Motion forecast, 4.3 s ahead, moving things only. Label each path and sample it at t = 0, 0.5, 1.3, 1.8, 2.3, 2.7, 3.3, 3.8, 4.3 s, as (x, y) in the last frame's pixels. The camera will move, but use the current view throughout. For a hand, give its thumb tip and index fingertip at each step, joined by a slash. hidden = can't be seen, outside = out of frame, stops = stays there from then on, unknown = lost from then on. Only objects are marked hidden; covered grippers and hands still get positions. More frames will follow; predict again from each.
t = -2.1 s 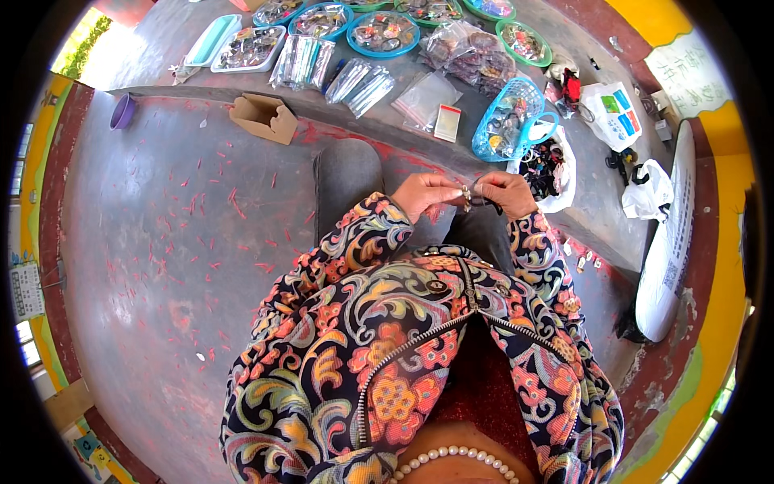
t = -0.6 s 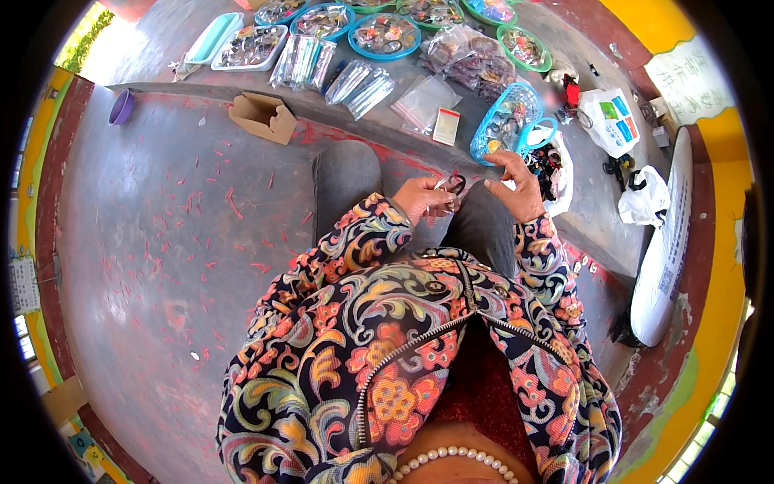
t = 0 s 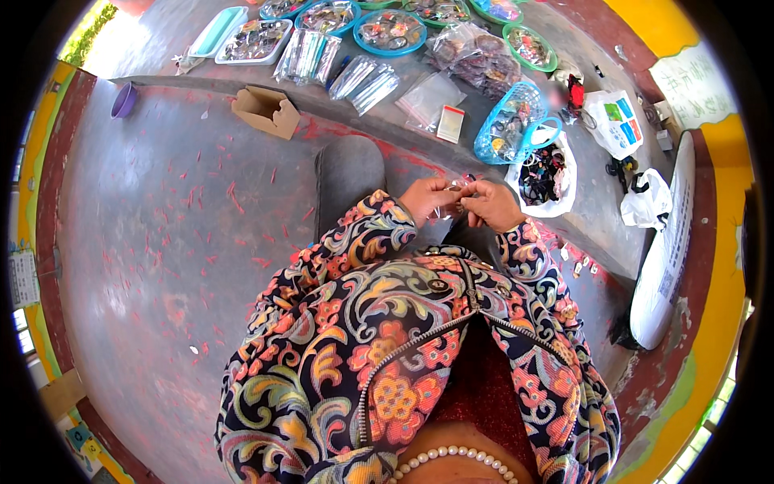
dark hair tie with beads: (457, 194) (457, 207) (451, 216) (456, 216) (448, 221) (442, 223) (443, 191) (452, 198) (461, 193)
small clear plastic bag: (450, 198) (449, 209) (440, 219) (445, 221) (444, 222) (437, 225) (444, 192) (452, 196) (458, 189)
left hand: (455, 192)/(462, 194) (456, 189)/(468, 198) (458, 198)/(467, 204) (457, 201)/(461, 211) (453, 202)/(462, 210) (448, 209)/(457, 209) (439, 178)/(456, 184) (442, 189)/(453, 195) (439, 197)/(445, 198)
right hand: (464, 200)/(462, 198) (465, 207)/(460, 208) (463, 214)/(455, 220) (473, 213)/(463, 213) (467, 225)/(450, 217) (460, 229)/(442, 223) (491, 187)/(478, 184) (473, 186)/(466, 192) (482, 183)/(476, 185)

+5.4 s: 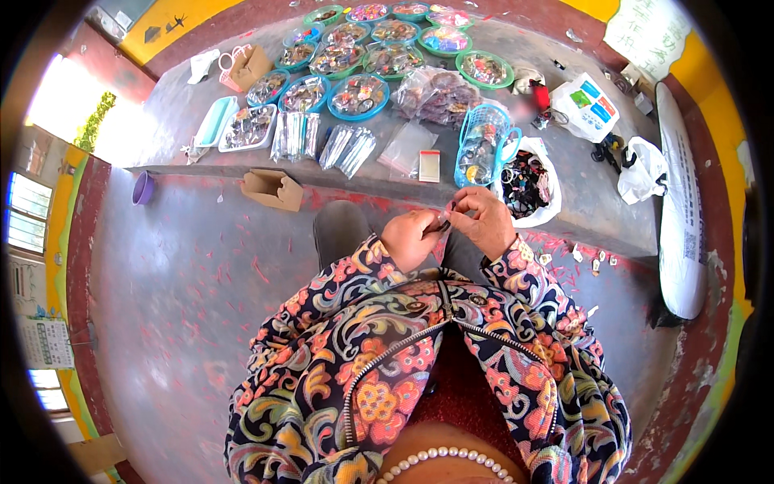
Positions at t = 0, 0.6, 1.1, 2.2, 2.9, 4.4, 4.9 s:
dark hair tie with beads: (441, 223) (447, 234) (445, 235) (444, 246) (441, 238) (436, 230) (441, 225)
small clear plastic bag: (439, 224) (445, 240) (443, 243) (443, 246) (441, 244) (433, 234) (438, 231)
left hand: (438, 233)/(436, 226) (442, 244)/(447, 244) (441, 242)/(446, 246) (441, 237)/(452, 233) (434, 234)/(448, 230) (426, 213)/(446, 215) (433, 216)/(447, 213)
right hand: (453, 215)/(462, 213) (461, 222)/(457, 212) (458, 224)/(454, 214) (456, 234)/(453, 228) (455, 232)/(451, 217) (456, 231)/(452, 221) (456, 225)/(453, 218)

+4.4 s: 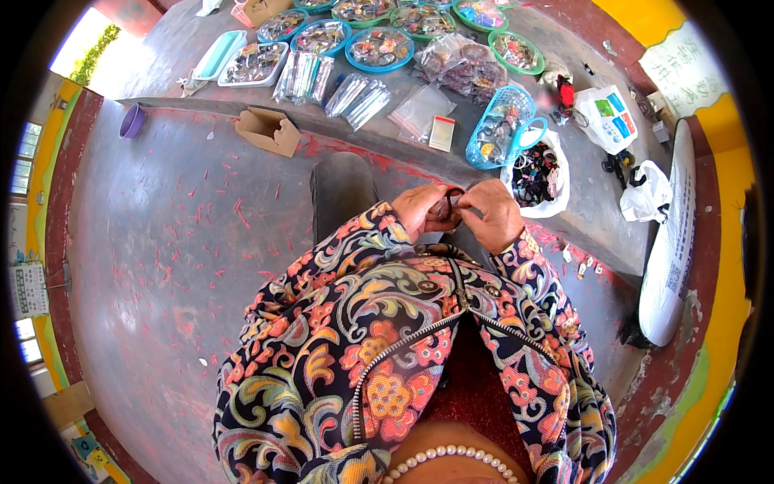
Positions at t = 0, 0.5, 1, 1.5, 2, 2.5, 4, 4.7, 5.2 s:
left hand: (439, 186)/(458, 192) (447, 192)/(460, 190) (450, 211)/(456, 209) (446, 207)/(459, 201) (447, 208)/(459, 197) (447, 207)/(460, 193) (443, 189)/(452, 194) (445, 202)/(452, 204) (443, 197)/(449, 196)
right hand: (468, 212)/(465, 201) (469, 205)/(467, 198) (468, 207)/(467, 199) (468, 206)/(466, 203) (465, 212)/(464, 202) (466, 212)/(461, 203) (459, 212)/(456, 201) (461, 203)/(456, 182) (464, 206)/(461, 178)

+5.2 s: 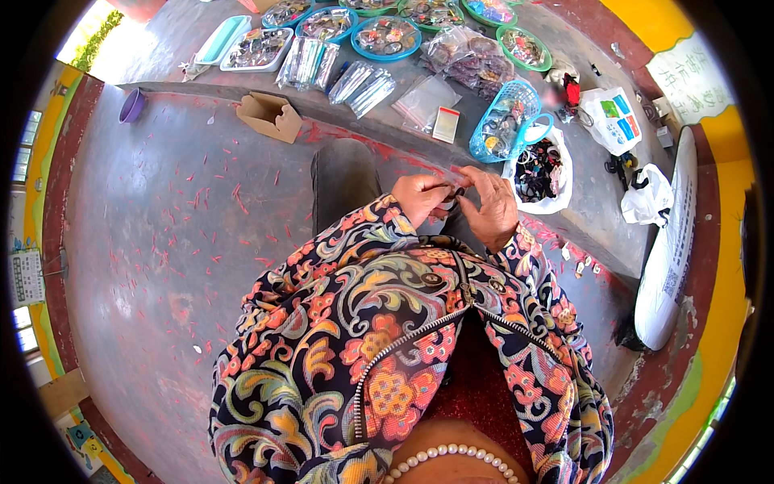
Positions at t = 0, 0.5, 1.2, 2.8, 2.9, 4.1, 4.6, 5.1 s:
left hand: (447, 189)/(453, 189) (448, 191)/(455, 192) (441, 189)/(451, 193) (439, 177)/(450, 182) (439, 177)/(450, 182) (430, 169)/(443, 173) (434, 170)/(445, 174) (440, 176)/(446, 182)
right hand: (467, 199)/(466, 171) (468, 200)/(461, 175) (465, 200)/(457, 176) (471, 181)/(471, 177) stops

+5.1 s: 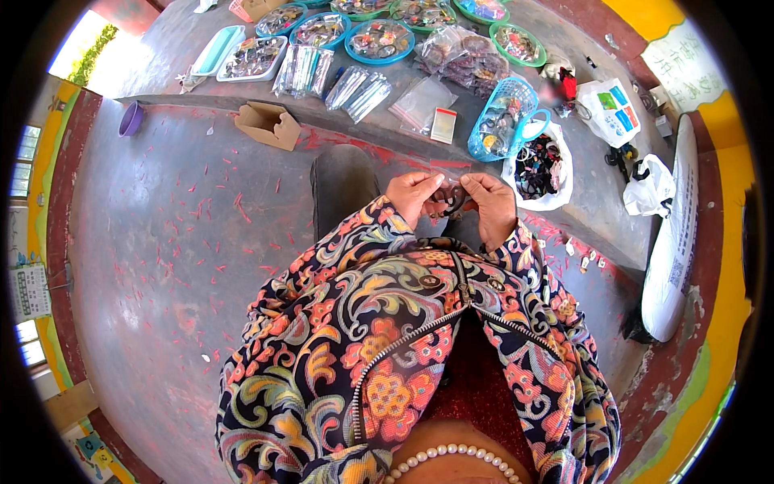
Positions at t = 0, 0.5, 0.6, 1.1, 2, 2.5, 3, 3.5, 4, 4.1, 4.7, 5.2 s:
dark hair tie with beads: (447, 200) (443, 199) (444, 197) (443, 200) (439, 208) (433, 205) hidden hidden hidden hidden hidden hidden
left hand: (438, 177)/(444, 182) (429, 173)/(438, 178) (429, 172)/(437, 176) (436, 178)/(443, 177) (432, 177)/(441, 180) (429, 178)/(439, 179) (439, 189)/(448, 185) (437, 195)/(447, 191) stops
right hand: (467, 178)/(461, 179) (460, 180)/(455, 181) (461, 179)/(456, 181) (462, 179)/(454, 182) (462, 181)/(455, 186) (472, 181)/(467, 181) (457, 190)/(454, 181) (454, 197)/(454, 191) (452, 201)/(455, 199) (452, 202)/(454, 199) (457, 196)/(456, 191) (456, 195)/(458, 195)

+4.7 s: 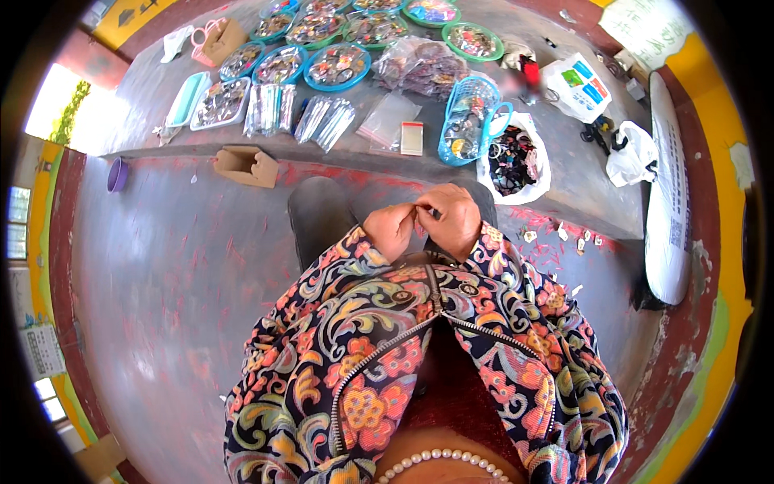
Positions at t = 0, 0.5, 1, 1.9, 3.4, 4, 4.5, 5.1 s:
dark hair tie with beads: hidden hidden (411, 221) (410, 232) (409, 231) (407, 232) (411, 231) (427, 227)
small clear plastic bag: hidden hidden (415, 213) (410, 228) (408, 226) (406, 227) (410, 221) (426, 222)
left hand: (413, 213)/(419, 207) (411, 215)/(419, 211) (407, 208)/(417, 204) (401, 206)/(412, 207) (393, 206)/(406, 206) (393, 205)/(406, 205) (395, 201)/(408, 198) (412, 212)/(421, 208)
right hand: (425, 210)/(424, 205) (424, 209)/(425, 209) (443, 196)/(443, 195) (559, 217)/(555, 217) (567, 218)/(553, 207) (542, 203)/(534, 193) (429, 216)/(425, 208) (435, 212)/(433, 209)

